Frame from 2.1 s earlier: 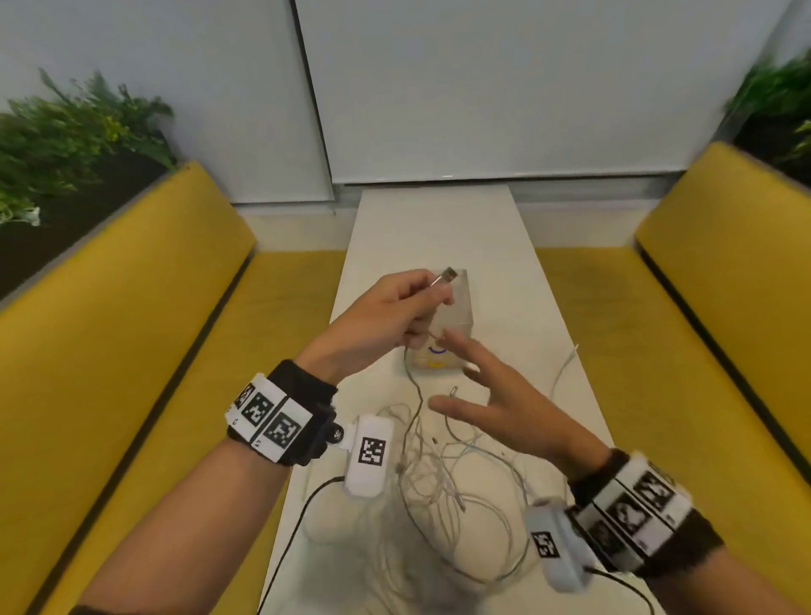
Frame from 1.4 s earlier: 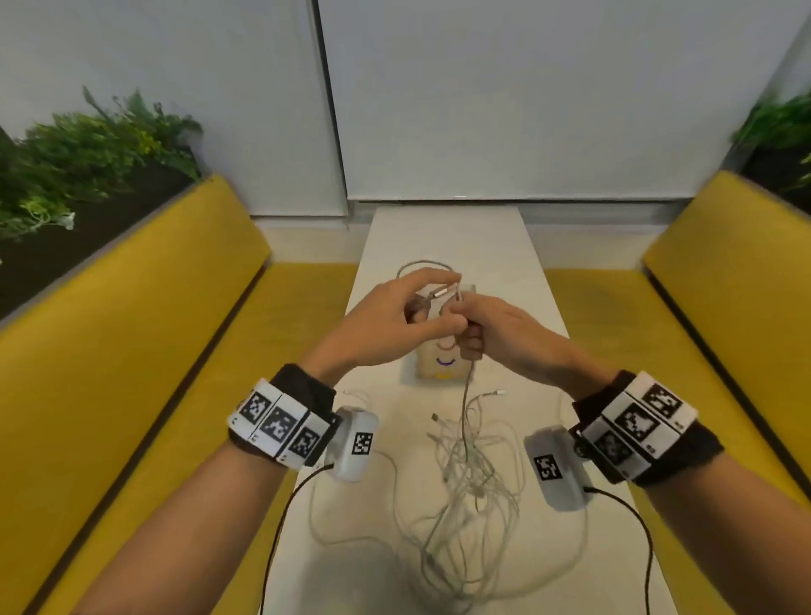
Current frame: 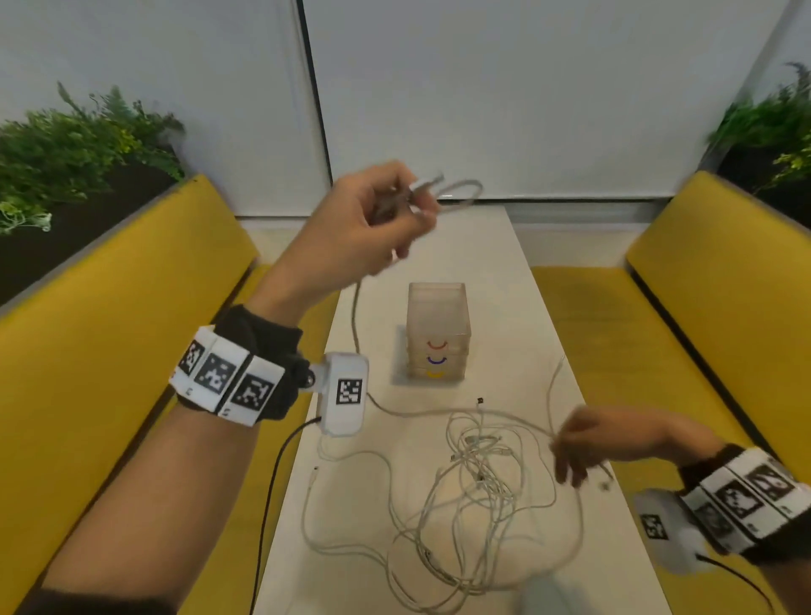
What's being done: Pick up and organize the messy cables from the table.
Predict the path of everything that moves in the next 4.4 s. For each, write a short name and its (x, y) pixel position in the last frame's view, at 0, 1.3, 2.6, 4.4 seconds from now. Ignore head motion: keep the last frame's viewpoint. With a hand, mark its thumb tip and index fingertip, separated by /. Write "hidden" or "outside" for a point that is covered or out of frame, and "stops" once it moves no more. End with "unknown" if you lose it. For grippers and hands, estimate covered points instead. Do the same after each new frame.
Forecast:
bunch of white charging cables: (463, 488) (451, 489) (448, 450) (450, 451)
left hand: (425, 217)/(425, 215) (419, 350)/(406, 355) (452, 289)/(442, 287) (408, 242)/(380, 272)
right hand: (544, 447)/(555, 479) (508, 434)/(491, 414) (445, 371)/(458, 395) (469, 389)/(476, 418)

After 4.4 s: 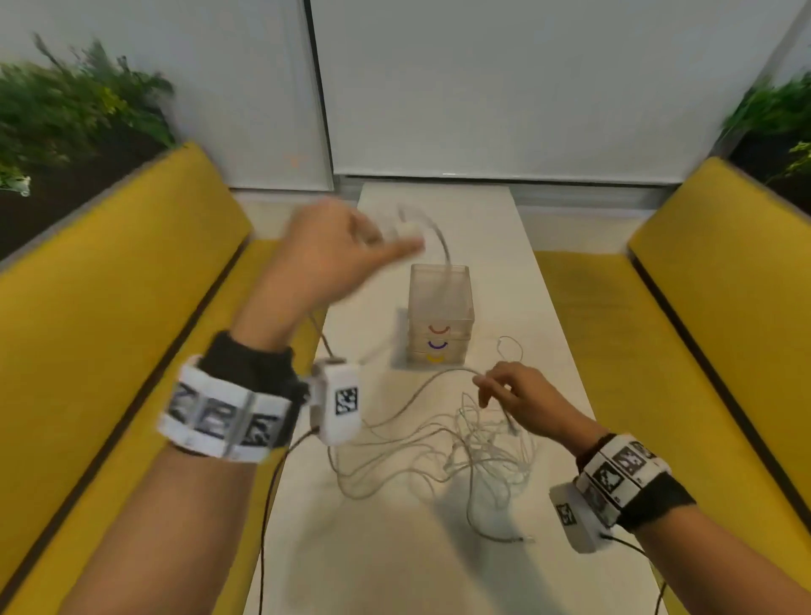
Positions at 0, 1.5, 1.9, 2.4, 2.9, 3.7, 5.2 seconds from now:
bunch of white charging cables: (456, 444) (473, 452) (464, 468) (461, 428) (472, 448) (475, 442) (473, 450)
left hand: (422, 222)/(389, 254) (151, 139)/(183, 173) (370, 256)/(372, 290) (414, 323)/(406, 331) (428, 328)/(439, 341) (401, 272)/(402, 282) (508, 343)/(500, 353)
right hand: (474, 378)/(480, 407) (609, 390)/(635, 451) (567, 446)/(570, 443) (500, 325)/(508, 343) (479, 355)/(468, 353) (496, 375)/(521, 402) (496, 344)/(487, 353)

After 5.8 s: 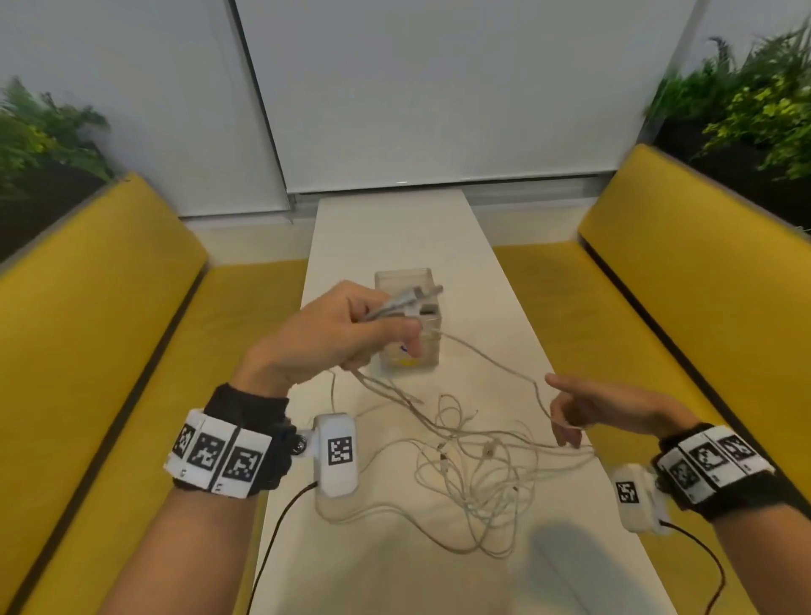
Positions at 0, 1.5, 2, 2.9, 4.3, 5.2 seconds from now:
bunch of white charging cables: (463, 457) (414, 458) (444, 428) (439, 428) (466, 432) (450, 389)
left hand: (412, 320)/(408, 346) (370, 356)/(383, 355) (419, 320)/(421, 345) (405, 304)/(404, 339) (471, 309)/(460, 285) (254, 171)/(269, 215)
right hand: (540, 375)/(569, 431) (434, 353)/(442, 359) (428, 333)/(436, 338) (456, 281)/(455, 286) (472, 313)/(456, 303) (490, 373)/(506, 401)

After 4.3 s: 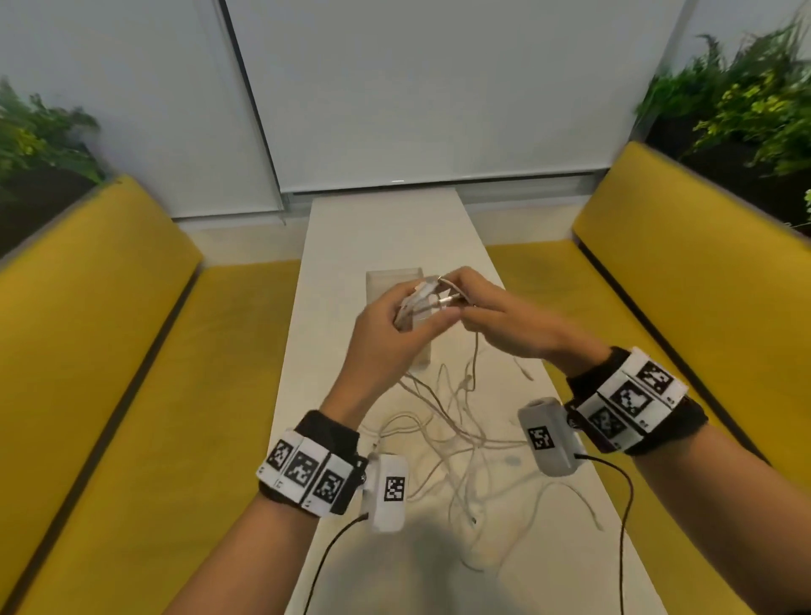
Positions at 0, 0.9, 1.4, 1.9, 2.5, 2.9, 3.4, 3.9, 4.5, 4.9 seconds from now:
bunch of white charging cables: (450, 431) (434, 389) (437, 448) (416, 461) (422, 436) (426, 435) (408, 420) (430, 440) (389, 444) (345, 483)
left hand: (453, 308)/(443, 284) (230, 173)/(245, 216) (353, 317)/(369, 340) (332, 351)/(320, 372) (366, 337)/(379, 352) (409, 348)/(410, 354) (246, 247)/(263, 273) (410, 355)/(392, 379) (327, 344)/(316, 389) (300, 376)/(280, 409)
right hand: (455, 313)/(440, 303) (477, 372)/(494, 400) (551, 411)/(520, 408) (467, 420)/(465, 415) (422, 354)/(411, 337) (403, 340)/(400, 307) (460, 371)/(491, 382) (443, 328)/(461, 370) (420, 380)/(418, 393) (361, 468)/(379, 448)

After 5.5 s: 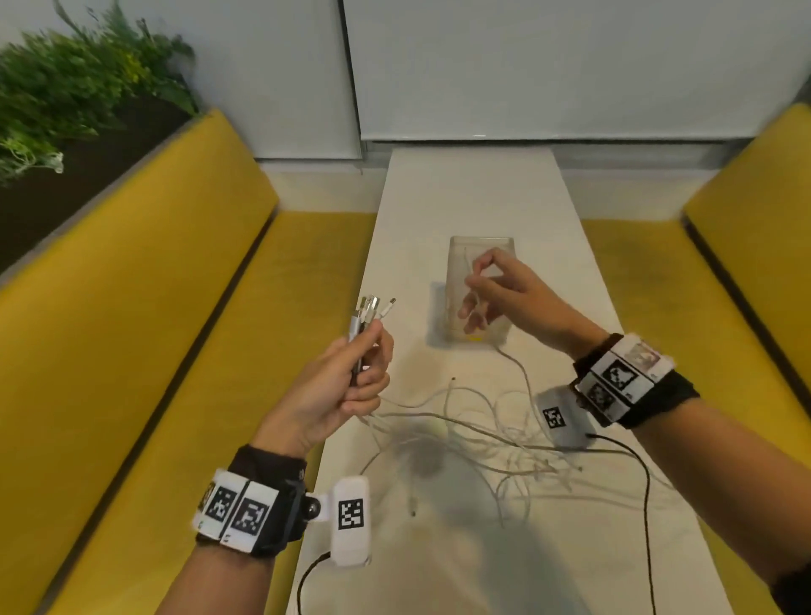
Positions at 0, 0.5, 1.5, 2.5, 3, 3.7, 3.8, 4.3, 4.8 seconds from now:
bunch of white charging cables: (469, 437) (515, 424) (513, 434) (426, 486) (465, 490) (525, 456) (527, 446) (523, 421) (493, 390)
left hand: (380, 322)/(387, 357) (471, 286)/(483, 313) (363, 239)/(371, 274) (324, 321)/(323, 343) (360, 322)/(341, 344) (516, 299)/(518, 317) (511, 297)/(522, 319) (452, 262)/(473, 307) (337, 179)/(365, 238)
right hand: (468, 282)/(474, 284) (488, 331)/(483, 305) (636, 306)/(639, 352) (493, 410)/(501, 410) (626, 290)/(621, 296) (499, 324)/(498, 325) (499, 322)/(497, 325) (493, 359)/(507, 382) (603, 402)/(610, 411)

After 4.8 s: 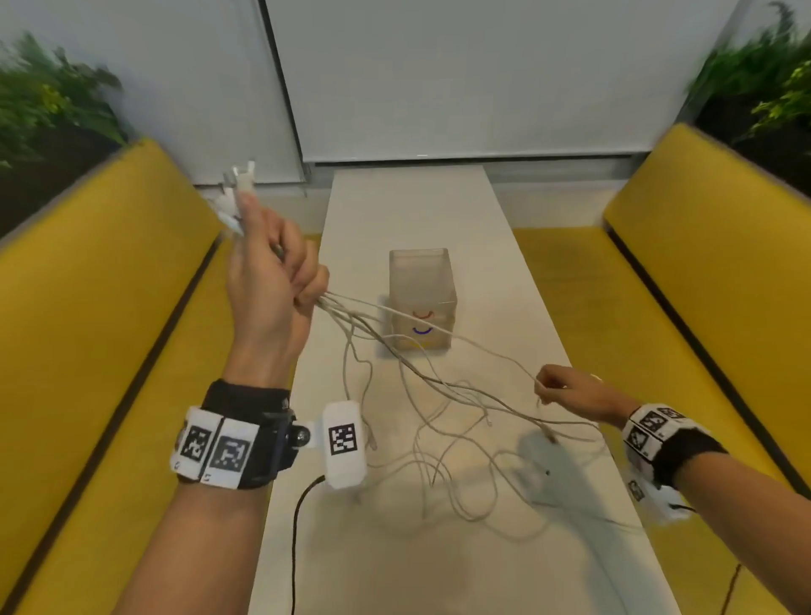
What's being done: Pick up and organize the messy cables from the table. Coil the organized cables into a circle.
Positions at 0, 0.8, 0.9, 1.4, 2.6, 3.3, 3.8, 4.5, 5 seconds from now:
bunch of white charging cables: (424, 387) (410, 383) (409, 385) (458, 348) (451, 232) (419, 231) (461, 263) (508, 320) (518, 332)
left hand: (249, 200)/(279, 252) (195, 202)/(216, 241) (222, 212)/(228, 244) (375, 208)/(366, 258) (349, 27)/(340, 125) outside/(240, 114) (397, 117)/(415, 208) (486, 178)/(427, 261) (550, 252)/(479, 310)
right hand: (533, 390)/(540, 398) (590, 386)/(610, 411) (588, 386)/(602, 408) (429, 365)/(463, 376) (443, 282)/(486, 295) (598, 370)/(607, 310) (420, 279)/(441, 287) (430, 299)/(443, 299) (461, 298)/(459, 298)

